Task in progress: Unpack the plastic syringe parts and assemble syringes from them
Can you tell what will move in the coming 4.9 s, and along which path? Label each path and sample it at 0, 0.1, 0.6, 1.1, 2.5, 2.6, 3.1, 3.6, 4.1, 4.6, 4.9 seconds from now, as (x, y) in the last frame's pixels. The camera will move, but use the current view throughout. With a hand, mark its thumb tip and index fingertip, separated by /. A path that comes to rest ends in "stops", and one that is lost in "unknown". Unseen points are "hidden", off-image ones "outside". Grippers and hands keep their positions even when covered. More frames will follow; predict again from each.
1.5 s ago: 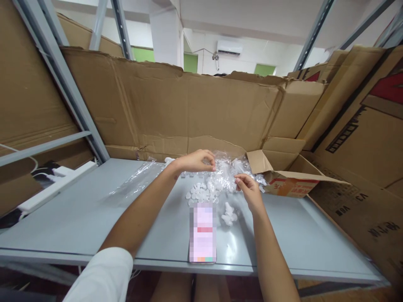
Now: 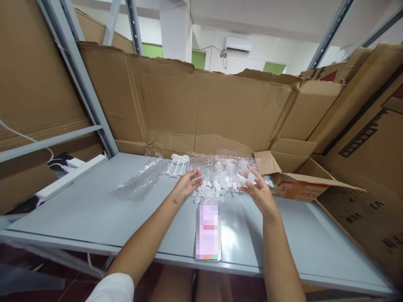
clear plastic bag: (225, 172) (226, 173) (226, 175) (229, 169) (251, 164) (255, 164) (255, 165) (257, 165) (257, 165) (252, 164) (242, 167)
bunch of white plastic nozzles: (246, 178) (246, 178) (240, 181) (229, 182) (206, 182) (203, 179) hidden hidden hidden hidden hidden
left hand: (197, 172)/(197, 171) (197, 173)/(197, 172) (198, 176)/(198, 175) (201, 178)/(200, 178) (206, 179)/(205, 174) (206, 179)/(207, 173) (208, 184)/(214, 175) (209, 180)/(211, 178) (208, 175)/(211, 167) (200, 169)/(200, 166) (199, 167)/(204, 165)
right hand: (248, 181)/(249, 168) (249, 181)/(251, 169) (255, 178)/(256, 170) (260, 176)/(263, 165) (268, 171)/(264, 171) (271, 172)/(267, 172) (269, 174)/(266, 173) (268, 174)/(265, 173) (268, 175)/(265, 174) (265, 175)/(263, 173) (257, 175)/(255, 175)

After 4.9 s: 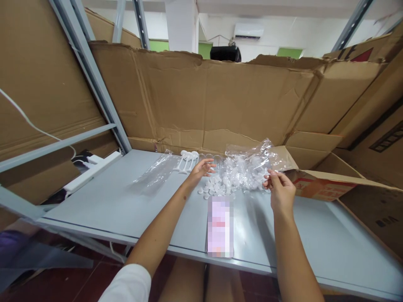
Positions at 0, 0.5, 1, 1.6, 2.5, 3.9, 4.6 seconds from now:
clear plastic bag: (255, 164) (248, 169) (219, 216) (219, 209) (215, 221) (230, 178) (228, 164)
left hand: (209, 163)/(214, 162) (215, 177)/(217, 171) (216, 167)/(216, 174) (214, 168)/(214, 169) (214, 169)/(212, 174) (220, 175)/(219, 180) (215, 168)/(215, 172)
right hand: (272, 172)/(269, 172) (272, 173)/(270, 171) (241, 183)/(238, 179) (241, 181)/(242, 186) (241, 180)/(240, 183) (247, 176)/(246, 182) (239, 179)/(236, 186)

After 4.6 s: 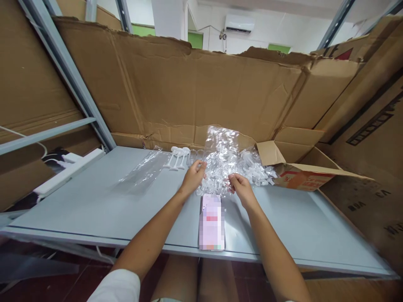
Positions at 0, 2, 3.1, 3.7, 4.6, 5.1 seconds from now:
clear plastic bag: (220, 159) hidden (142, 162) stops
clear plastic bag: hidden (228, 162) (228, 162) (229, 163) (218, 164) (207, 164)
clear syringe with white plunger: hidden hidden hidden hidden (223, 166) (212, 164)
right hand: (231, 174)/(228, 180) (239, 171)/(235, 174) (245, 170)/(241, 172) (237, 178)/(239, 170) (244, 176)/(236, 168) (234, 173)/(235, 164)

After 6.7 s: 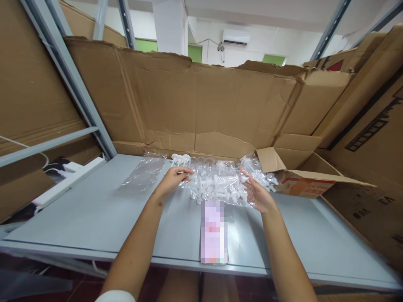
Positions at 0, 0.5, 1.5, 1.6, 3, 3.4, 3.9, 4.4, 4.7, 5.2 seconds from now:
clear plastic bag: (219, 182) (221, 182) (225, 183) (225, 183) (227, 175) (228, 178) (227, 179) (231, 179) (232, 168) (239, 168)
clear syringe with white plunger: (219, 180) (220, 180) (218, 184) (218, 184) (174, 194) (186, 188) (173, 199) stops
bunch of white plastic nozzles: (236, 195) (238, 195) (237, 196) (237, 195) (247, 188) (246, 189) (244, 190) (248, 187) (245, 172) (233, 178)
left hand: (189, 174)/(193, 174) (188, 172)/(190, 171) (199, 186)/(204, 184) (201, 190)/(206, 187) (164, 198)/(163, 188) (181, 189)/(180, 183) (183, 183)/(183, 175) (202, 169)/(204, 166) (204, 166)/(204, 161) (210, 183)/(212, 178)
right hand: (249, 177)/(242, 169) (249, 177)/(243, 169) (251, 175)/(239, 171) (250, 175)/(239, 171) (261, 173)/(251, 168) (260, 173)/(249, 169) (258, 174)/(248, 169) (271, 172)/(253, 166) (279, 175)/(262, 168) (265, 174)/(262, 167)

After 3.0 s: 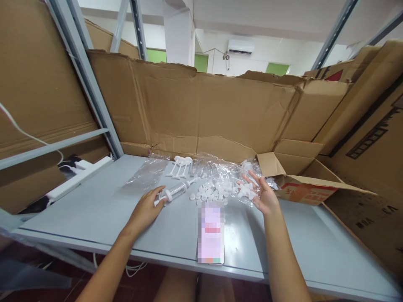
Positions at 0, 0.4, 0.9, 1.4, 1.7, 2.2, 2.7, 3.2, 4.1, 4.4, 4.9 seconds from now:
clear plastic bag: (227, 178) (228, 181) (226, 181) (230, 181) (231, 171) (238, 171) (234, 168) (239, 159) (238, 153) (247, 153) (254, 156)
clear syringe with white plunger: (175, 192) (186, 187) (174, 195) stops
bunch of white plastic nozzles: (246, 191) (245, 192) (243, 193) (246, 189) (244, 175) (232, 180) (221, 181) (219, 184) (218, 183) (216, 186) (212, 187)
left hand: (165, 197)/(165, 188) (182, 189)/(181, 184) (184, 183)/(184, 176) (202, 170)/(204, 168) (205, 168)/(205, 164) (210, 184)/(212, 180) (207, 180)/(207, 173) (214, 184)/(213, 181) (213, 182)/(217, 183) (213, 181)/(216, 184) (211, 177)/(212, 175)
right hand: (260, 177)/(250, 172) (258, 177)/(249, 173) (257, 177)/(247, 173) (269, 176)/(252, 170) (277, 179)/(260, 171) (264, 177)/(261, 170) (232, 184)/(233, 180) (237, 180)/(238, 173) (231, 180)/(231, 168) (237, 178)/(235, 167) (244, 177)/(243, 167)

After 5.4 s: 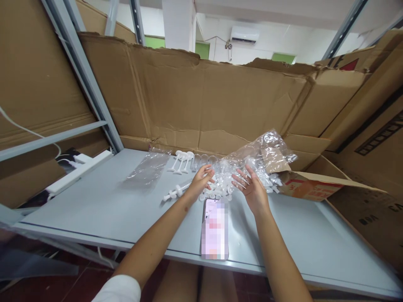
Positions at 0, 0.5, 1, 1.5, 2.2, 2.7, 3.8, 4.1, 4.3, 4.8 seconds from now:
clear plastic bag: (258, 158) (247, 166) (217, 194) (226, 214) (219, 218) (219, 198) (223, 166) (231, 166) (230, 164) (225, 160)
left hand: (213, 171)/(212, 166) (210, 171)/(211, 173) (211, 170)/(210, 174) (211, 172)/(210, 175) (211, 174)/(210, 175) (206, 168)/(206, 169) (209, 171)/(209, 175) (211, 173)/(211, 177) (211, 175)/(209, 179) (206, 170)/(206, 173)
right hand: (254, 173)/(247, 165) (252, 174)/(246, 168) (234, 185)/(227, 183) (235, 182)/(233, 186) (242, 177)/(239, 177) (237, 180)/(235, 181) (236, 182)/(235, 183) (241, 178)/(240, 180) (242, 177)/(239, 178) (233, 184)/(234, 174)

